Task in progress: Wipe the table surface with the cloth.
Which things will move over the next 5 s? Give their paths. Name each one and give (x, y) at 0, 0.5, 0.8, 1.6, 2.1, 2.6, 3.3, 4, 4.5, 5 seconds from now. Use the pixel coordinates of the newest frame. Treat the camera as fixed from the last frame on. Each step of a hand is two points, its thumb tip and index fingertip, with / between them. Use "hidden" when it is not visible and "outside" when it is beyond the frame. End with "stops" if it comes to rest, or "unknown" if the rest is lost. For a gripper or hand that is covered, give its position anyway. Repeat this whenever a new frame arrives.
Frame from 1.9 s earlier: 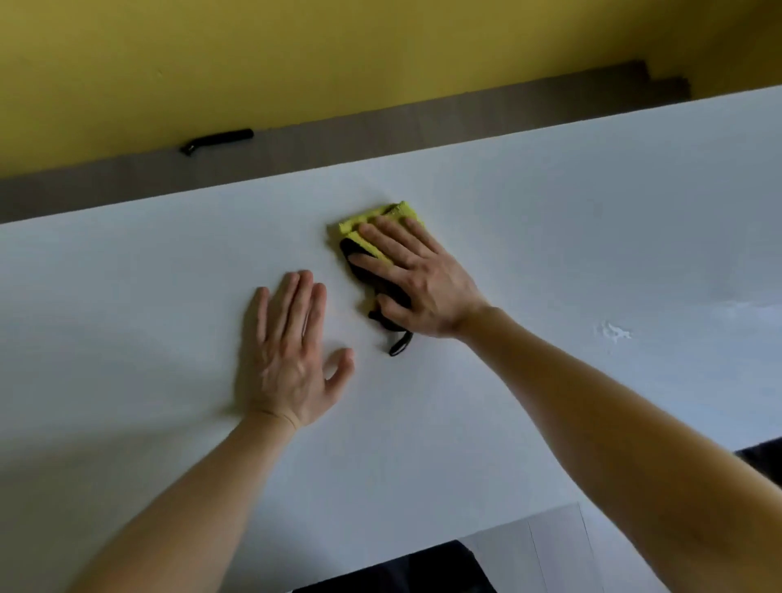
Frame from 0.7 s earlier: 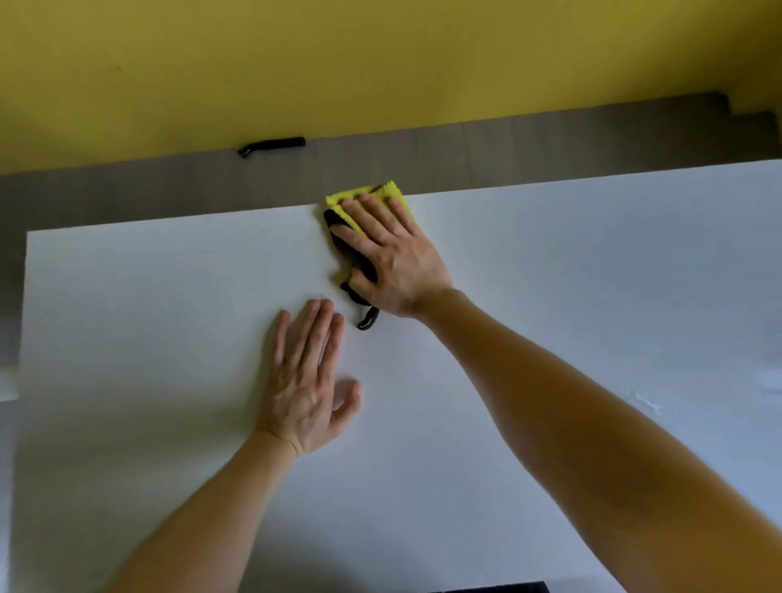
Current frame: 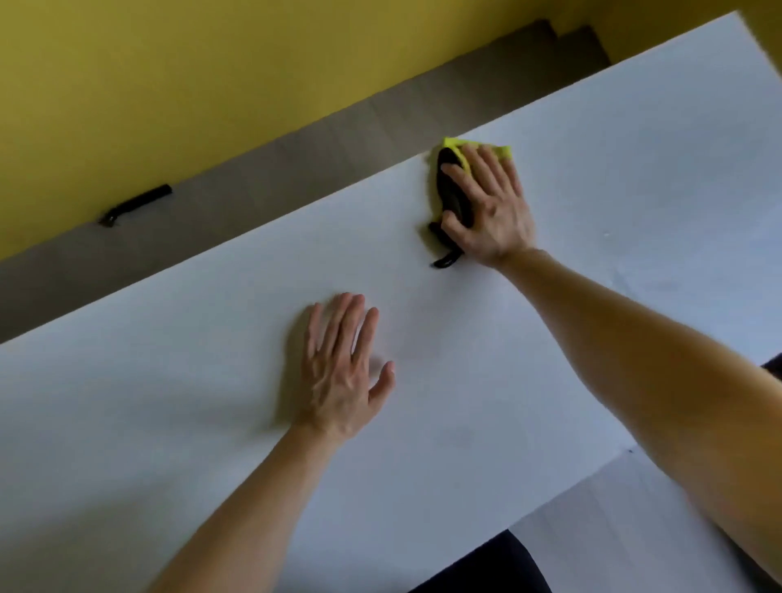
yellow and dark gray cloth: (470, 194) (439, 257) (492, 241) (519, 347) (459, 425) (451, 487) (594, 398) (658, 296) (620, 217) (583, 138)
left hand: (383, 355)/(363, 308) (384, 356)/(363, 311) (391, 362)/(382, 311) (384, 356)/(383, 310) (390, 356)/(385, 311) (407, 363)/(384, 309) (500, 303)/(478, 258) (483, 273)/(471, 227) (481, 271)/(472, 226) (451, 262)/(430, 218)
right hand: (440, 210)/(449, 162) (419, 281)/(418, 218) (455, 256)/(475, 197) (497, 359)/(510, 305) (433, 450)/(434, 395) (427, 526)/(414, 472) (564, 408)/(577, 360) (616, 296)/(642, 256) (580, 223)/(608, 179) (544, 144)/(563, 108)

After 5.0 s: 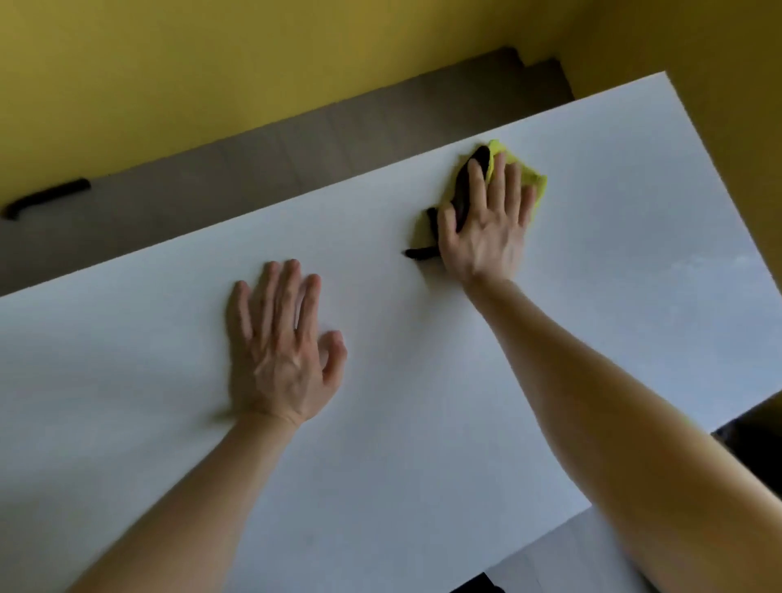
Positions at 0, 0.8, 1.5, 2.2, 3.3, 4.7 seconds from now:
yellow and dark gray cloth: (486, 198) (418, 192) (273, 258) (427, 282) (514, 444) (632, 381)
left hand: (325, 326)/(302, 274) (313, 316)/(269, 271) (235, 462)/(121, 364) (235, 463)/(123, 365) (294, 459)/(287, 348) (472, 377)/(473, 247)
right hand: (442, 200)/(470, 161) (394, 217)/(384, 165) (258, 290)/(237, 227) (401, 305)/(416, 239) (490, 449)/(512, 397) (588, 387)/(620, 333)

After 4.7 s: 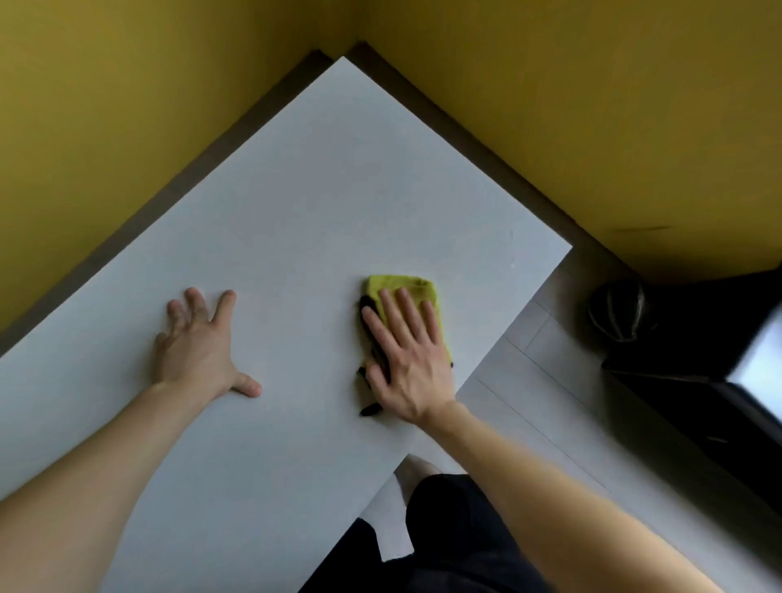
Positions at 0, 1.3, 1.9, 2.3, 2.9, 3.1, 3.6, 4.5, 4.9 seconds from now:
yellow and dark gray cloth: (402, 335) (491, 269) (435, 231) (353, 250) (282, 307) (258, 180) (246, 202) (136, 271) (304, 120)
left hand: (268, 395)/(224, 286) (345, 370)/(299, 266) (266, 384)/(192, 285) (269, 379)/(190, 287) (212, 398)/(116, 308) (211, 401)/(103, 321) (209, 398)/(101, 320) (209, 397)/(100, 320) (209, 389)/(105, 323)
right hand: (370, 357)/(373, 301) (449, 277)/(477, 238) (395, 252)/(416, 204) (338, 276)/(324, 223) (286, 342)/(248, 299) (237, 207)/(229, 158) (240, 237)/(216, 193) (121, 315)/(95, 271) (287, 153)/(282, 110)

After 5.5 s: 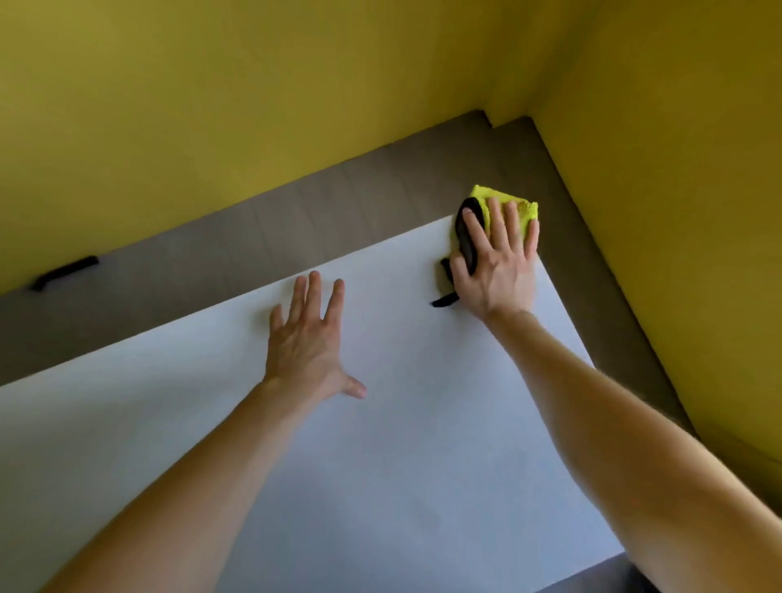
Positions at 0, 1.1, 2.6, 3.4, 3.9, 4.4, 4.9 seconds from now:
yellow and dark gray cloth: (489, 235) (510, 255) (285, 338) (530, 454) (502, 273) (567, 472) (330, 521)
left hand: (376, 389)/(336, 268) (375, 402)/(357, 280) (264, 506)/(204, 393) (392, 468)/(387, 354) (426, 459)/(435, 371) (381, 490)/(386, 408) (213, 592)/(173, 495)
right hand: (453, 253)/(468, 208) (479, 268)/(498, 224) (274, 377)/(262, 323) (496, 460)/(520, 412) (468, 282)/(487, 243) (523, 470)/(558, 432) (314, 551)/(307, 490)

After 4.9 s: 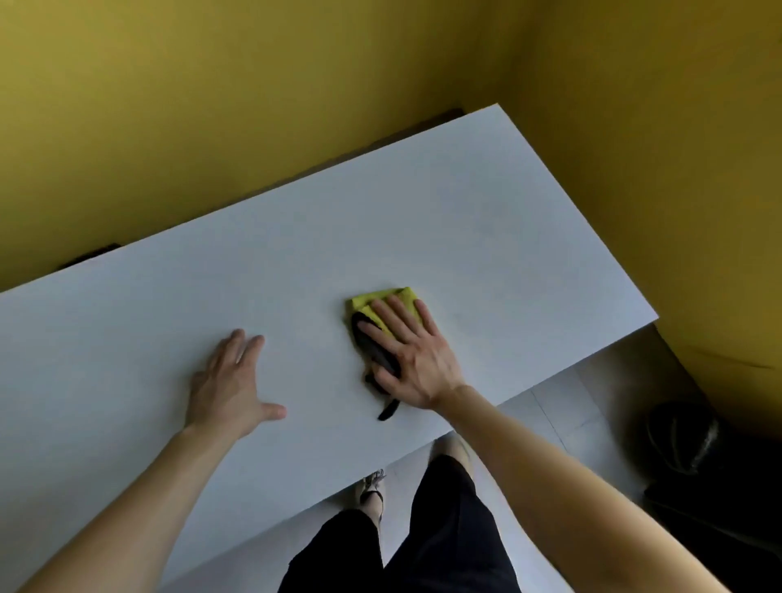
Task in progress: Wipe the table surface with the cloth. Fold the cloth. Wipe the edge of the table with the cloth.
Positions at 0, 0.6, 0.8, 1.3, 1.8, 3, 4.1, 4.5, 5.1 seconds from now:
yellow and dark gray cloth: (387, 340) (314, 330) (436, 348) (448, 347) (515, 256) (530, 166) (560, 192) (528, 154) (566, 203)
left hand: (291, 409)/(253, 331) (292, 406)/(255, 329) (286, 392)/(259, 335) (431, 328)/(410, 296) (477, 234)/(478, 225) (492, 179)/(486, 150) (500, 178)/(494, 147) (502, 178)/(494, 146) (515, 184)/(504, 167)
right hand: (376, 365)/(367, 317) (299, 366)/(287, 317) (418, 380)/(409, 330) (463, 334)/(477, 318) (538, 234)/(554, 218) (529, 160)/(522, 151) (564, 188)/(553, 173) (531, 155)/(524, 133) (568, 201)/(559, 175)

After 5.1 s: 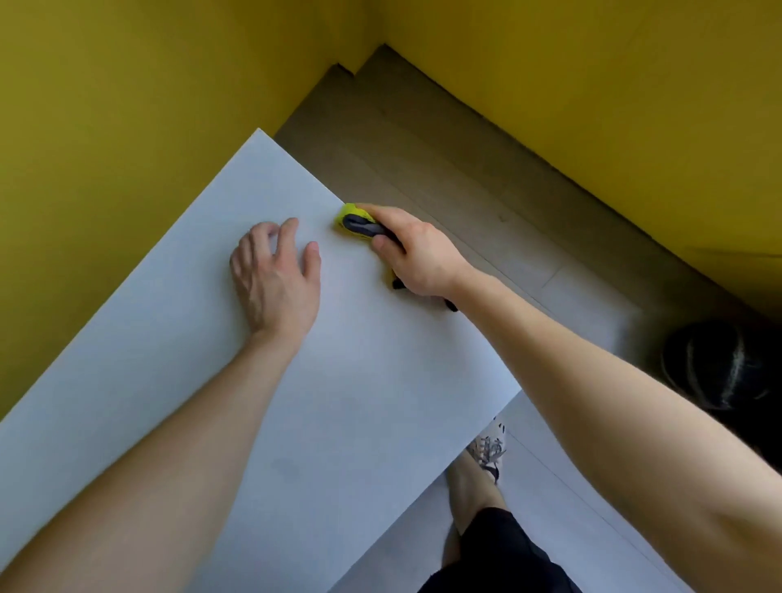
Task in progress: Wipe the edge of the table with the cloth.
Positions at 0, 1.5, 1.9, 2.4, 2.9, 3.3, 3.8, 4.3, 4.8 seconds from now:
yellow and dark gray cloth: (379, 238) (511, 355) (542, 445) (456, 435) (408, 492) (402, 500) (450, 441) (455, 440) (329, 578)
left hand: (306, 240)/(287, 220) (388, 309)/(363, 274) (396, 328)/(379, 284) (366, 448)/(384, 407) (366, 448)/(385, 408) (367, 448)/(385, 407) (366, 448)/(385, 406) (367, 449)/(386, 408) (333, 476)/(348, 451)
right hand: (378, 236)/(354, 204) (515, 351)/(492, 321) (548, 440)/(553, 402) (459, 433)/(497, 402) (408, 484)/(452, 460) (404, 495)/(447, 475) (451, 443)/(498, 418) (450, 446)/(501, 415) (325, 574)/(371, 545)

